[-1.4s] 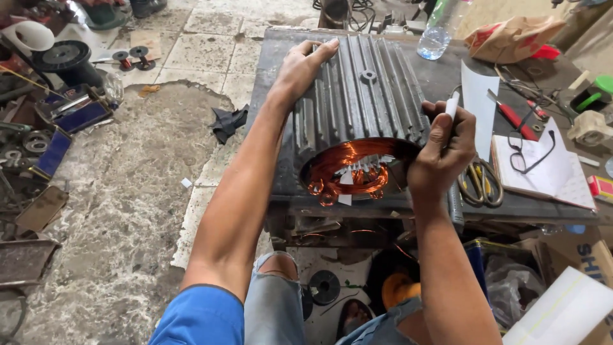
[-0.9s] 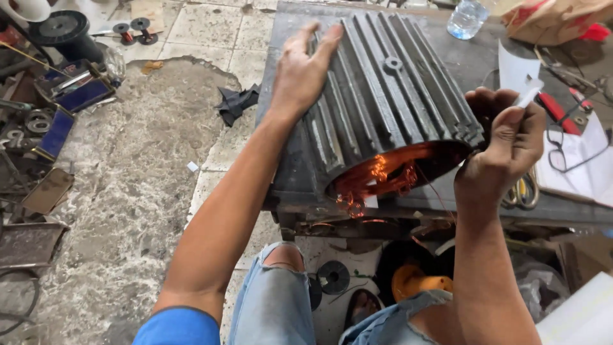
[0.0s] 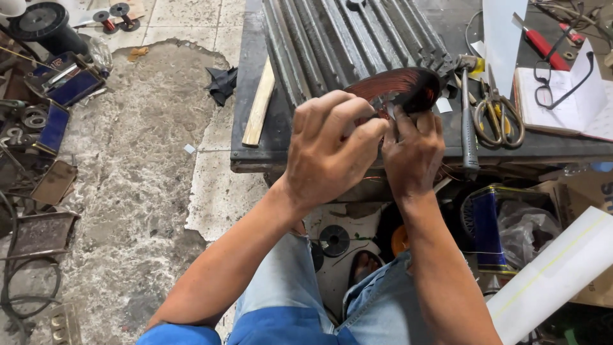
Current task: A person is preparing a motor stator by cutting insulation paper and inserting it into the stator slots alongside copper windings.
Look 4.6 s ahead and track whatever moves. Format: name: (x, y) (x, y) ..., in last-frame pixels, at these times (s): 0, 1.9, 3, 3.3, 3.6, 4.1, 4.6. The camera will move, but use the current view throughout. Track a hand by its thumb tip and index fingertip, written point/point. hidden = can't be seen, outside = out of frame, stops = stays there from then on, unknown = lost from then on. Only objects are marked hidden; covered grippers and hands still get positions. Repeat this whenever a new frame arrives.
finned motor stator with copper windings: (352, 59) (362, 84) (368, 82) (365, 81) (364, 76) (368, 73) (371, 80)
small white insulation paper strip: (391, 112) hidden hidden hidden hidden (440, 108) hidden
left hand: (372, 124)/(378, 127) (377, 65)/(358, 63) (373, 66)/(356, 65) (373, 69)/(349, 74) (370, 78)/(352, 48) (381, 158)/(373, 130) (376, 144)/(378, 128)
right hand: (392, 117)/(395, 108) (390, 115)/(391, 107) (384, 113)/(390, 107) (392, 114)/(390, 103) (388, 112)/(391, 108) (388, 111)/(453, 90) (394, 117)/(428, 92)

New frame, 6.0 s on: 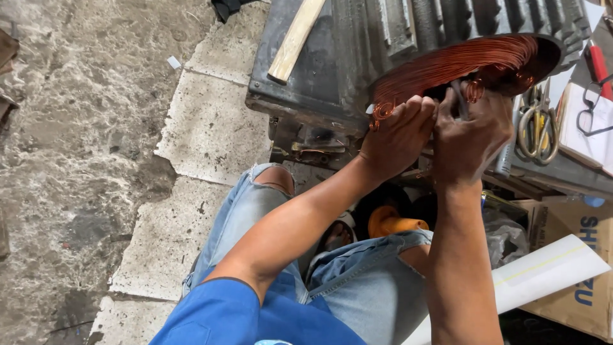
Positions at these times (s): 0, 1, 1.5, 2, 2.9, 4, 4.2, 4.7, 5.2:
finned motor stator with copper windings: (455, 34) (445, 18) (447, 22) (442, 26) (439, 16) (453, 26) (453, 26) (444, 16) (438, 11)
small white insulation paper strip: (460, 99) hidden hidden hidden (458, 95) (467, 135) (469, 100) hidden hidden
left hand: (426, 119)/(432, 105) (422, 120)/(438, 103) (427, 123)/(444, 100) (424, 120)/(439, 104) (428, 127)/(442, 102) (465, 151)/(472, 127) (434, 153)/(450, 126) (406, 137)/(425, 98) (415, 137)/(434, 111)
right hand: (456, 90)/(463, 87) (458, 101)/(452, 100) (453, 90)/(447, 90) (457, 99)/(457, 106) (457, 96)/(458, 99) (471, 145)/(481, 135) (461, 102)/(472, 98) (453, 93)/(453, 95) (445, 85)/(454, 71)

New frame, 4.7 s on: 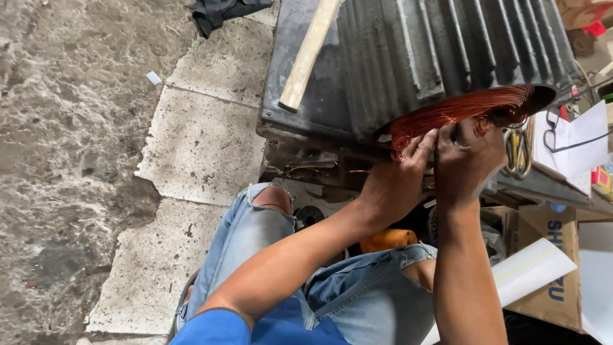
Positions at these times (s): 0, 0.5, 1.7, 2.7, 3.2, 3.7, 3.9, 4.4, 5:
finned motor stator with copper windings: (452, 59) (450, 57) (453, 56) (455, 60) (453, 65) (454, 72) stops
small white insulation paper strip: hidden hidden (459, 144) (460, 141) hidden hidden hidden (457, 116) (455, 129)
left hand: (415, 164)/(433, 130) (429, 167)/(444, 143) (432, 171)/(436, 132) (410, 173)/(441, 137) (406, 172)/(438, 137) (401, 162)/(437, 138) (401, 164)/(437, 138) (406, 169)/(438, 135) (407, 167)/(437, 135)
right hand: (454, 123)/(455, 126) (449, 117)/(459, 107) (456, 128)/(457, 128) (444, 130)/(461, 122) (458, 120)/(462, 126) (449, 115)/(460, 133) (450, 117)/(457, 137) (458, 122)/(462, 129) (458, 118)/(458, 123)

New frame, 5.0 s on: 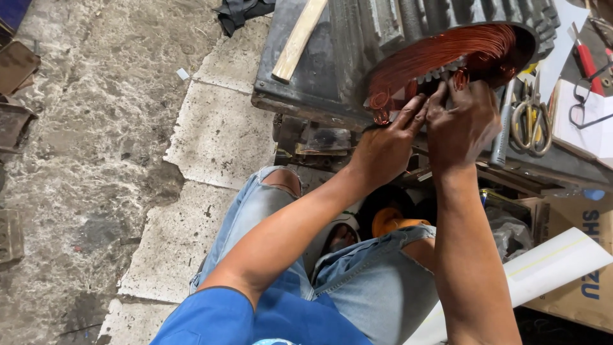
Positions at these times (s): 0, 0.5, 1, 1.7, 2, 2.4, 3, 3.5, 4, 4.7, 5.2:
finned motor stator with copper windings: (441, 31) (438, 29) (431, 22) stops
small white insulation paper strip: (447, 92) hidden hidden hidden hidden hidden (439, 119) (403, 161) (410, 156) (436, 190) (427, 189)
brass-handled scissors: (531, 117) (531, 117) (531, 117) (531, 117) (531, 117) (531, 117) (531, 117) (531, 117) (550, 119) (447, 219) (444, 220)
left hand: (401, 136)/(429, 100) (409, 138)/(428, 105) (409, 137)/(429, 109) (374, 164)/(391, 146) (374, 168)/(389, 154) (377, 164)/(389, 149) (408, 151)/(413, 133) (402, 149)/(401, 153) (419, 141)/(420, 141) (447, 174)/(448, 177) (439, 176)/(440, 178)
right hand: (449, 80)/(450, 85) (445, 78)/(450, 87) (451, 91)/(453, 97) (452, 95)/(448, 98) (453, 91)/(452, 83) (441, 100)/(446, 65) (431, 111)/(443, 111) (548, 129)/(559, 118) (552, 138)/(564, 127) (424, 227)/(452, 238) (419, 229)/(445, 238)

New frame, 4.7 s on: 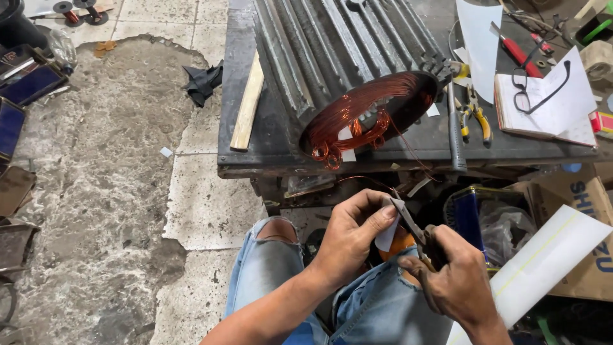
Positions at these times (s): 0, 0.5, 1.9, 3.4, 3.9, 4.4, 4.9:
small white insulation paper strip: (389, 225) (382, 226) (378, 213) hidden hidden hidden hidden
brass-handled scissors: (421, 241) (418, 244) (496, 199) (454, 122) stops
left hand: (393, 210)/(398, 210) (388, 212)/(392, 212) (382, 218)/(388, 205) unknown
right hand: (398, 258)/(430, 260) (394, 261)/(423, 262) (463, 206)/(488, 201) (383, 119)/(386, 113) (381, 121)/(378, 113) (384, 136)/(380, 109) (381, 125)/(378, 110)

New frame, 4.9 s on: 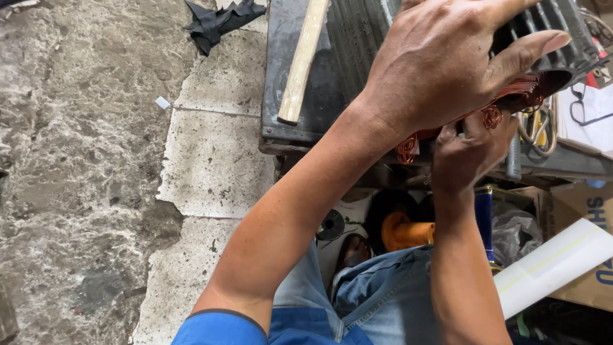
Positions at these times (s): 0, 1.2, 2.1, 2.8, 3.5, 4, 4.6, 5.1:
finned motor stator with copper windings: (460, 53) (456, 49) (452, 42) stops
right hand: (461, 120)/(464, 102) (470, 117)/(461, 117) (454, 106)/(494, 90) (465, 110)/(468, 112) (463, 107)/(461, 116) (457, 136)/(464, 91) (459, 119)/(459, 88) (464, 112)/(458, 96)

